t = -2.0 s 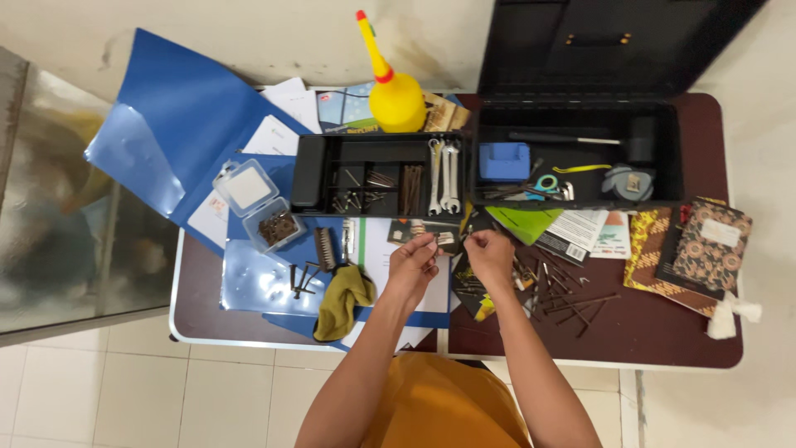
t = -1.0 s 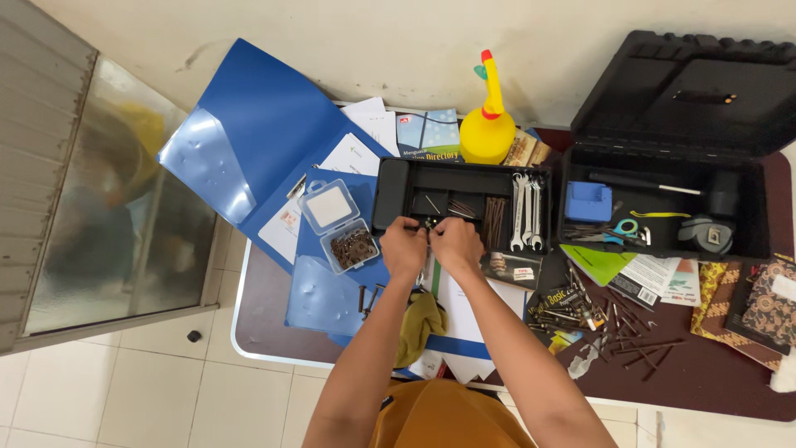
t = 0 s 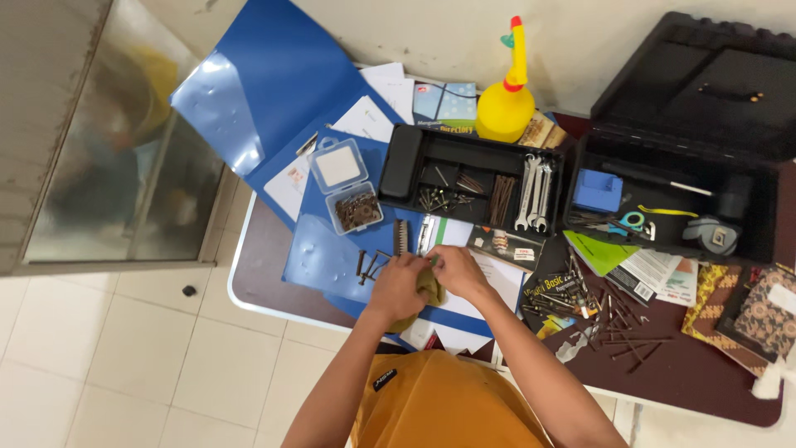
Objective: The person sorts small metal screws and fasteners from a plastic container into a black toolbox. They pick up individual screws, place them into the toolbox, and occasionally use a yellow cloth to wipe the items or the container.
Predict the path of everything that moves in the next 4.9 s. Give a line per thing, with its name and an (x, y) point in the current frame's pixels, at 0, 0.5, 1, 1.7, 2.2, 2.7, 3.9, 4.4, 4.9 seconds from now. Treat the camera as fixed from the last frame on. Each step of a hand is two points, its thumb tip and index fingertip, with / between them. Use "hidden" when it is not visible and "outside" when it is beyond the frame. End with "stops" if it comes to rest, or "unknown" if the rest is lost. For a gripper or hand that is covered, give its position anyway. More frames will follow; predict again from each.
yellow-green cloth: (424, 290) (409, 281) (381, 203) (381, 215) stops
dark metal screw: (427, 258) (419, 258) (401, 228) (420, 256) (421, 259) (434, 248) (436, 193) (449, 200) hidden
dark metal screw: hidden hidden hidden hidden (387, 254) (400, 245) (424, 189) hidden hidden
left hand: (422, 291)/(426, 266) (399, 276)/(399, 268) (376, 225)/(370, 204) (382, 264)/(382, 257) (386, 265)/(386, 257) (406, 246)/(401, 246) (417, 190)/(421, 185) (423, 189)/(427, 184) (497, 242)/(502, 238)
right hand: (438, 268)/(429, 257) (430, 263)/(421, 254) (404, 230)/(404, 209) (420, 263)/(425, 257) (422, 264)/(426, 265) (431, 251)/(432, 249) (437, 195)/(437, 193) (452, 202)/(451, 195) (509, 247)/(511, 241)

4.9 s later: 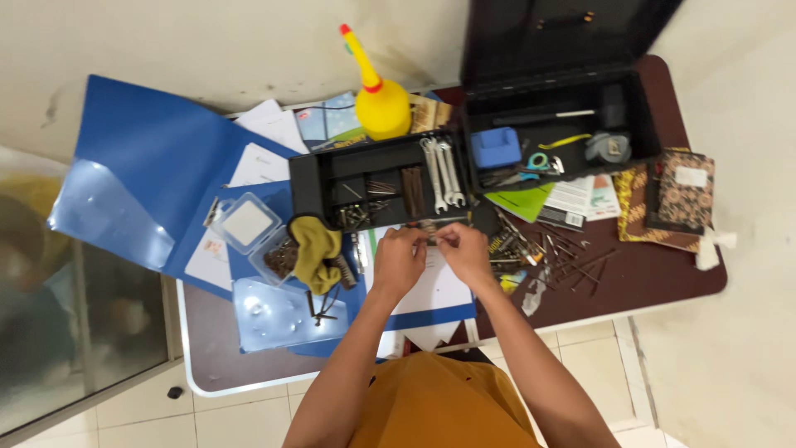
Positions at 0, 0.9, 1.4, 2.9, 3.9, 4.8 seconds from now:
small metal screw: hidden hidden (501, 254) (355, 235) (338, 220) hidden
small metal screw: hidden hidden (504, 250) (386, 228) (350, 222) hidden
left hand: (422, 243)/(425, 238) (486, 263)/(485, 261) (487, 262)/(492, 253) (355, 236)/(351, 230) (331, 224)/(333, 226) (336, 227)/(330, 214)
right hand: (440, 240)/(439, 232) (518, 263)/(507, 252) (512, 256)/(509, 251) (387, 238)/(384, 225) (353, 227)/(355, 221) (366, 228)/(359, 217)

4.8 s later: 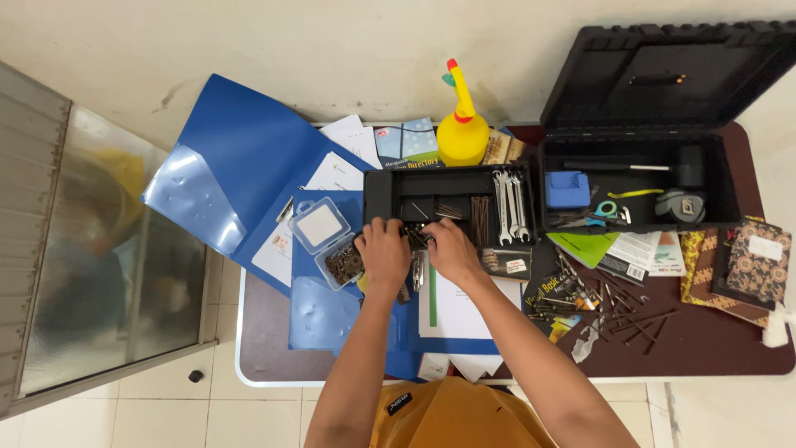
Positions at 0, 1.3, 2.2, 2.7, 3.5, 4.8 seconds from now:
small metal screw: hidden hidden (541, 293) (550, 285) (436, 260) (404, 230)
small metal screw: hidden hidden (570, 293) (568, 284) (473, 258) (415, 235)
left hand: (403, 237)/(399, 225) (483, 269)/(488, 260) (528, 304)/(532, 300) (551, 287)/(546, 281) (442, 263)/(437, 256) (400, 242)/(402, 225)
right hand: (432, 243)/(426, 232) (517, 265)/(514, 253) (575, 301)/(568, 293) (568, 289)/(568, 281) (475, 263)/(468, 250) (415, 240)/(417, 230)

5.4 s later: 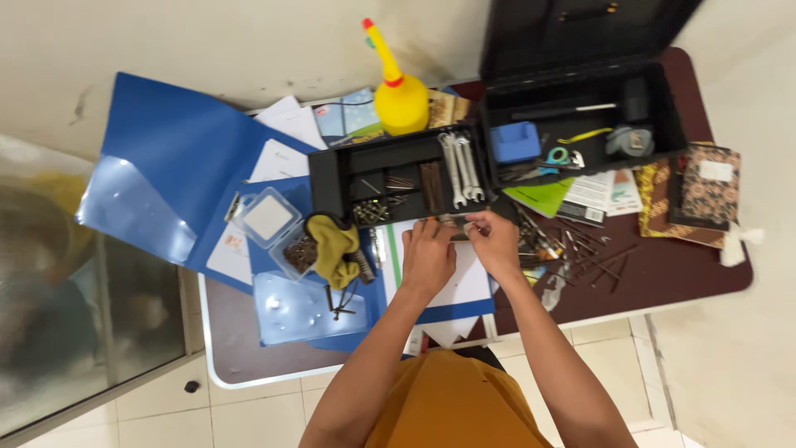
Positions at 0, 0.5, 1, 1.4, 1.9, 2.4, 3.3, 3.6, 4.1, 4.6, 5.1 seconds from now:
small metal screw: hidden hidden hidden (510, 257) (511, 256) (469, 246) (367, 207) (371, 208) hidden hidden hidden
small metal screw: hidden hidden (526, 260) (523, 257) (521, 250) (477, 240) (378, 204) (379, 204) hidden hidden hidden
left hand: (449, 248)/(455, 232) (496, 270)/(503, 265) (502, 272)/(503, 267) (501, 270)/(501, 264) (511, 256)/(506, 253) (471, 246)/(472, 244) (366, 211)/(365, 204) (367, 216)/(367, 210) (363, 223)/(370, 213) (463, 248)/(468, 242) (503, 277)/(510, 270)
right hand: (469, 227)/(469, 218) (534, 258)/(531, 249) (527, 268)/(526, 257) (527, 262)/(526, 254) (524, 250)/(520, 242) (480, 239)/(478, 235) (377, 207)/(383, 200) (382, 206)/(386, 201) (429, 207)/(427, 201) (495, 224)/(493, 218) (526, 262)/(522, 254)

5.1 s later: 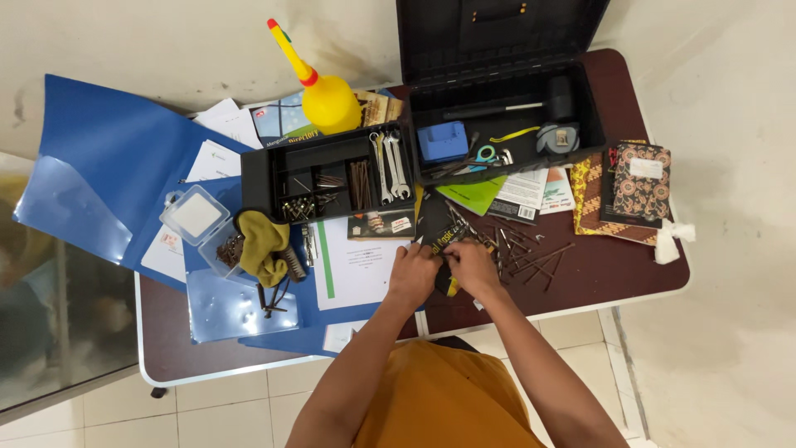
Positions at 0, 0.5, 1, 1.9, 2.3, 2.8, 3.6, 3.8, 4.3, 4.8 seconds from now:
small metal screw: hidden (435, 251) (426, 247) (294, 229) (284, 208) (298, 208) hidden hidden hidden hidden
small metal screw: hidden (446, 249) (441, 247) (325, 220) (307, 208) (309, 212) hidden hidden hidden hidden
left hand: (427, 273)/(435, 266) (432, 260)/(430, 258) (422, 248)/(419, 246) (294, 232)/(289, 221) (281, 214)/(283, 205) (294, 217)/(299, 209) (292, 217)/(299, 208) (291, 220)/(302, 202) (301, 215)/(301, 198) (414, 238)/(418, 228)
right hand: (449, 258)/(446, 250) (447, 254)/(453, 247) (441, 249)/(445, 244) (325, 223)/(324, 216) (308, 209)/(312, 204) (310, 218)/(313, 210) (310, 214)/(309, 209) (314, 209)/(311, 200) (341, 210)/(337, 201) (445, 226)/(443, 217)

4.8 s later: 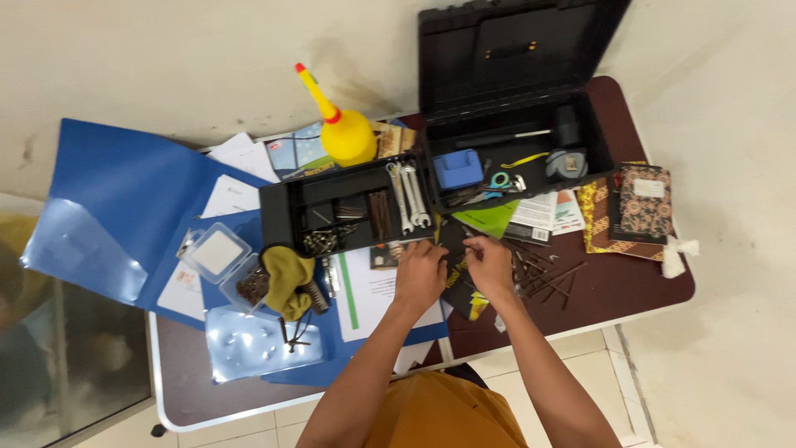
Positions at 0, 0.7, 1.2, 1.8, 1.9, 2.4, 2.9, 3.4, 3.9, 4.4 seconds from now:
small metal screw: hidden (471, 245) (474, 252) (407, 256) (392, 257) (309, 245) (315, 233) hidden hidden hidden
small metal screw: hidden (486, 244) (486, 240) (445, 239) (420, 241) (332, 236) (324, 234) hidden hidden hidden
left hand: (442, 264)/(446, 253) (469, 265)/(469, 254) (474, 256)/(471, 254) (411, 262)/(409, 244) (396, 266)/(393, 249) (308, 248)/(301, 241) (313, 241)/(317, 235) (318, 242)/(318, 235) (399, 253)/(400, 245) (483, 265)/(486, 261)
right hand: (469, 249)/(466, 241) (485, 254)/(488, 242) (488, 243)/(490, 233) (444, 238)/(442, 229) (423, 249)/(420, 237) (333, 239)/(337, 231) (324, 235)/(330, 232) (339, 237)/(339, 232) (421, 249)/(419, 240) (507, 265)/(503, 252)

